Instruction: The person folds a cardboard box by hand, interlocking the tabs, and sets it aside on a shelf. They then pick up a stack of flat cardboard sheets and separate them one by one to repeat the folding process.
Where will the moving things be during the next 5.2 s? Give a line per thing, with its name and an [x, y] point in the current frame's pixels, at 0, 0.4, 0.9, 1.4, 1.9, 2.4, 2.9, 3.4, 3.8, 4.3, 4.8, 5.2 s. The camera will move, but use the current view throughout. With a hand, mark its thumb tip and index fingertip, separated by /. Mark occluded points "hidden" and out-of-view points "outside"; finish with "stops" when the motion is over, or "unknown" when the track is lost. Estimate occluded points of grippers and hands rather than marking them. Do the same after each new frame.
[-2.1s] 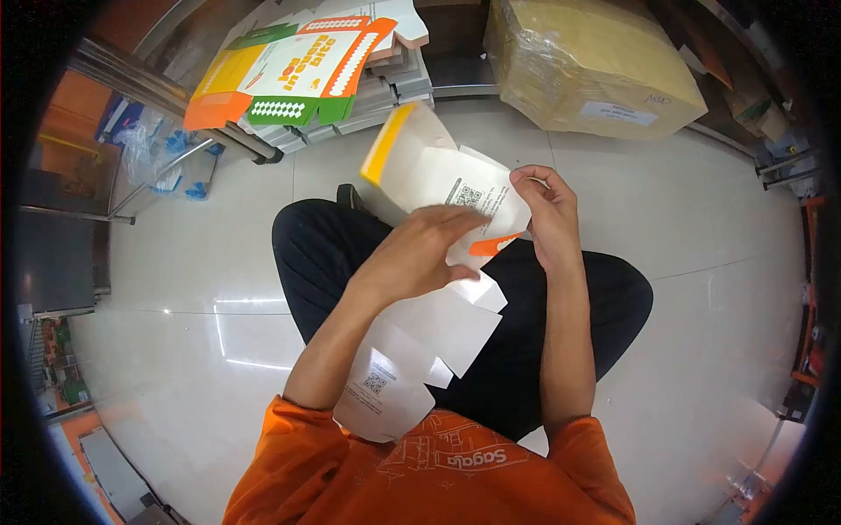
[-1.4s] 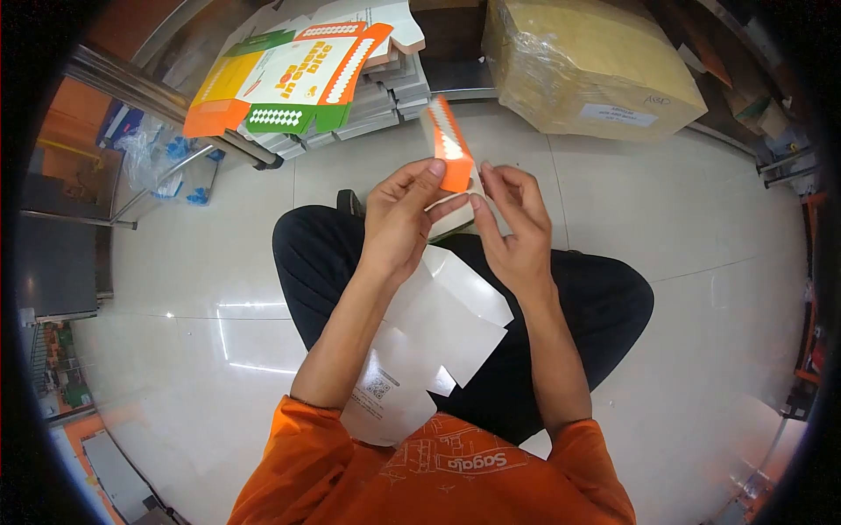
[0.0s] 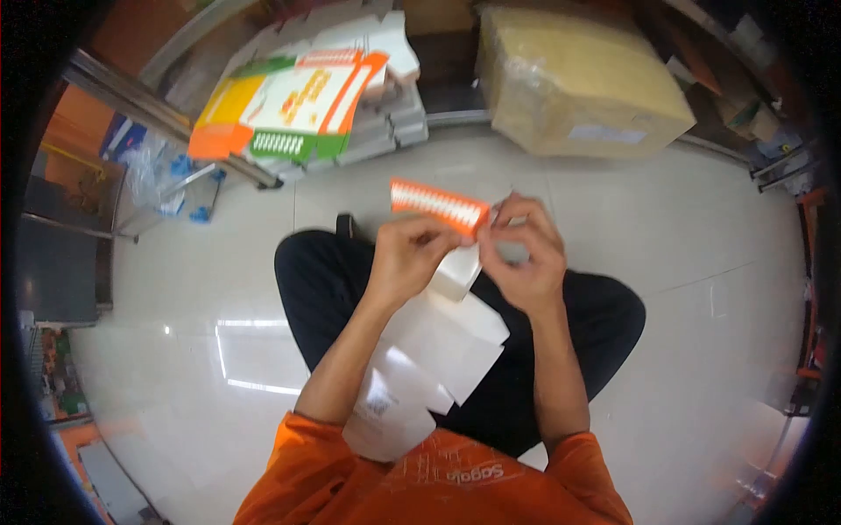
folded printed cardboard food box: [449, 234] [460, 227] [454, 210] [449, 216] [456, 223] [475, 237] [535, 254] [533, 277] [530, 290] [532, 295] [539, 257] [533, 243]
left hand: [456, 236]/[459, 230] [465, 237]/[473, 218] [460, 227]/[465, 212] [465, 231]/[466, 215] [461, 224]/[472, 220] [460, 206]/[471, 217] [499, 197]/[504, 183] [527, 204]/[530, 202] [531, 177]/[533, 206] [542, 188]/[537, 217] [526, 162]/[523, 187] [509, 161]/[502, 193]
right hand: [484, 230]/[500, 230] [486, 242]/[501, 230] [477, 242]/[489, 232] [479, 249]/[491, 236] [482, 239]/[495, 234] [484, 235]/[494, 219] [567, 197]/[561, 192] [584, 195]/[568, 204] [580, 197]/[565, 210] [569, 193]/[552, 215] [582, 187]/[557, 205] [572, 193]/[547, 196]

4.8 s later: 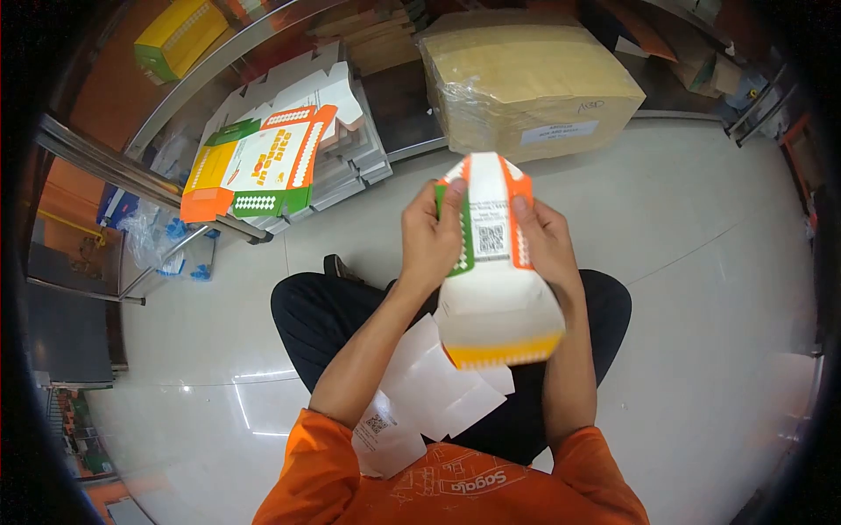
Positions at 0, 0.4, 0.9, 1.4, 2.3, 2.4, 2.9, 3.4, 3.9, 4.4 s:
folded printed cardboard food box: [494, 265] [487, 253] [468, 217] [514, 163] outside outside outside outside outside outside
left hand: [462, 181]/[468, 204] [449, 184]/[451, 214] [425, 186]/[439, 181] [345, 192]/[362, 180] [367, 223]/[376, 215] stops
right hand: [522, 191]/[505, 213] [514, 199]/[494, 207] [512, 203]/[474, 205] [588, 182]/[542, 141] outside outside unknown

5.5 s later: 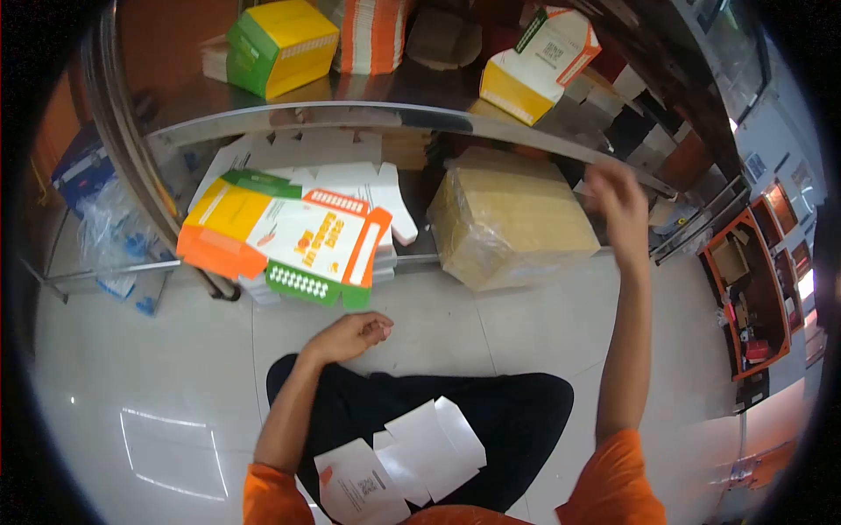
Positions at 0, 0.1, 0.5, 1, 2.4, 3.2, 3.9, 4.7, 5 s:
printed cardboard box blank with white inside: [398, 462] [398, 462] [398, 462] [397, 472] [376, 404] [375, 352] [384, 343] [443, 374] [458, 390]
left hand: [384, 331]/[389, 322] [408, 346]/[411, 337] outside [328, 483]/[318, 470] [335, 369]/[308, 339] [395, 408]/[386, 394] [440, 423]/[427, 400] [506, 349]/[503, 335] [534, 329]/[531, 319]
right hand: [594, 177]/[595, 162] [556, 289]/[550, 276] [464, 409]/[467, 389] [465, 435]/[469, 421] [429, 405]/[416, 391] [458, 420]/[450, 377] [465, 376]/[467, 355] [531, 360]/[536, 350] [550, 347]/[550, 330]

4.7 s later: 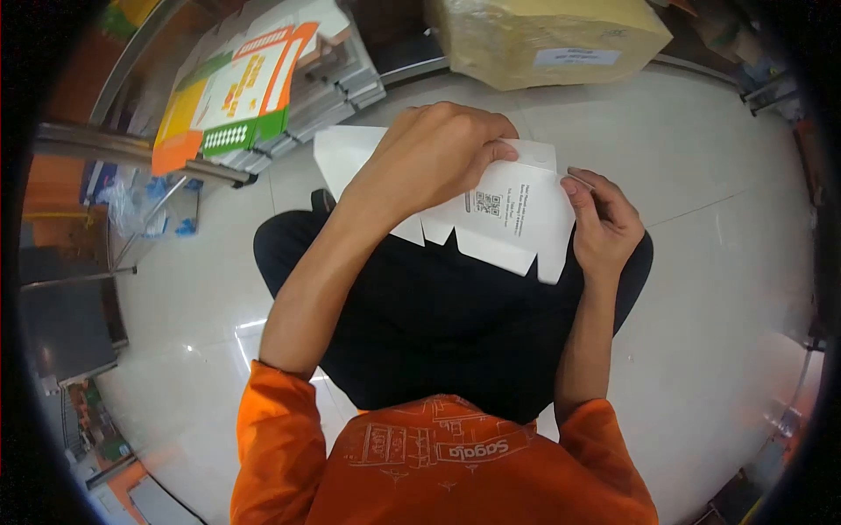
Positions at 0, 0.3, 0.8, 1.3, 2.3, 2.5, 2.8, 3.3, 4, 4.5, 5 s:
printed cardboard box blank with white inside: [440, 203] [452, 225] [389, 312] [375, 303] [335, 238] [322, 251] [317, 251] [314, 264] [324, 253] [302, 260] [313, 250]
left hand: [509, 155]/[504, 131] [539, 109]/[536, 94] [431, 244]/[436, 230] [399, 257]/[405, 241] [416, 303]/[398, 290] [408, 297]/[392, 300] [388, 277]/[396, 294] [388, 275]/[405, 276] [385, 301]/[393, 283] [385, 296]/[389, 278] [390, 290]/[394, 272]
right hand: [569, 179]/[576, 162] [591, 154]/[583, 118] [462, 268]/[466, 254] [439, 254]/[430, 219] [413, 245]/[423, 266] [405, 269]/[416, 285] [401, 279]/[413, 285] [408, 282]/[419, 276] [402, 292]/[405, 284] [386, 291]/[386, 283] [397, 290]/[397, 287]

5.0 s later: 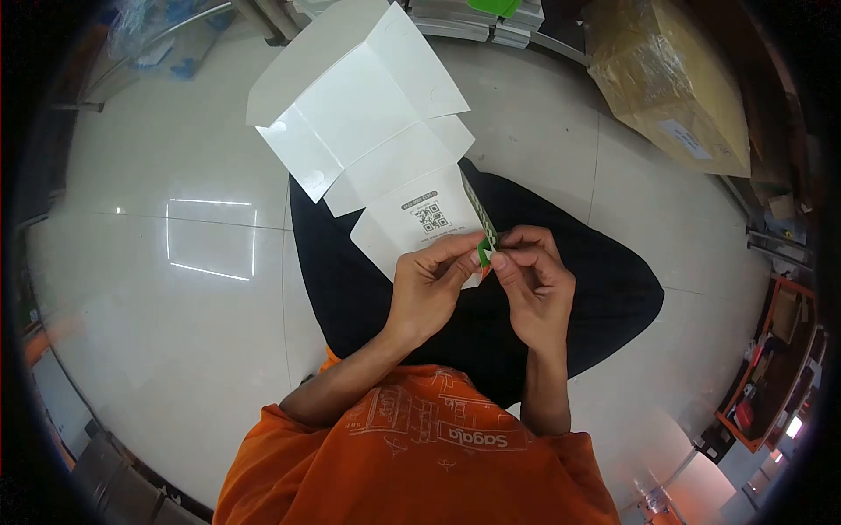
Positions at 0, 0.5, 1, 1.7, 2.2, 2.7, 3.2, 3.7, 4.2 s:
printed cardboard box blank with white inside: [397, 160] [405, 157] [407, 162] [393, 163] [409, 156] [421, 179] [422, 243] [411, 248] [437, 254]
left hand: [476, 252]/[487, 234] [480, 255]/[492, 231] [478, 263]/[490, 244] [474, 266]/[486, 245] [474, 264]/[480, 216] [495, 252]/[520, 228] [417, 129]/[406, 113] [447, 201]/[416, 165] [475, 201]/[477, 189]
right hand: [494, 258]/[496, 254] [499, 253]/[502, 255] [494, 261]/[501, 260] [487, 274]/[491, 264] [490, 263]/[495, 250] [529, 236]/[554, 191] [527, 234]/[538, 159] [487, 210]/[489, 181] [502, 212]/[506, 198]

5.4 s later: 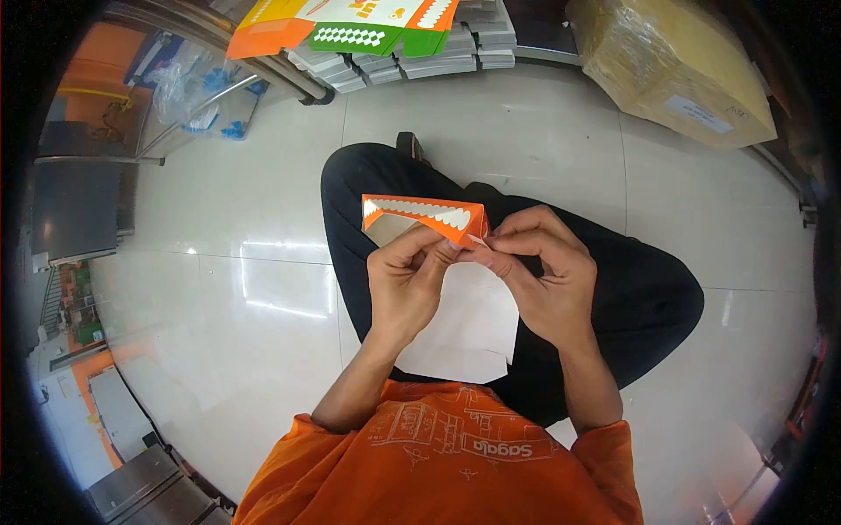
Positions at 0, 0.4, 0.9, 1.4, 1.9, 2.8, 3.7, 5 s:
printed cardboard box blank with white inside: [447, 276] [453, 276] [488, 285] [482, 283] [472, 284] [476, 289] [484, 277] [471, 269]
left hand: [455, 236]/[464, 226] [468, 250]/[479, 220] [420, 253]/[417, 207] [470, 206]/[455, 174] [469, 215]/[455, 184] [476, 213]/[482, 194] [462, 175]/[475, 186] [516, 247]/[505, 233]
right hand: [479, 256]/[495, 240] [478, 249]/[499, 235] [502, 227]/[514, 197] [498, 227]/[507, 192] [515, 209]/[515, 200] [500, 226]/[521, 207] [534, 203]/[528, 193] [533, 224]/[537, 217]

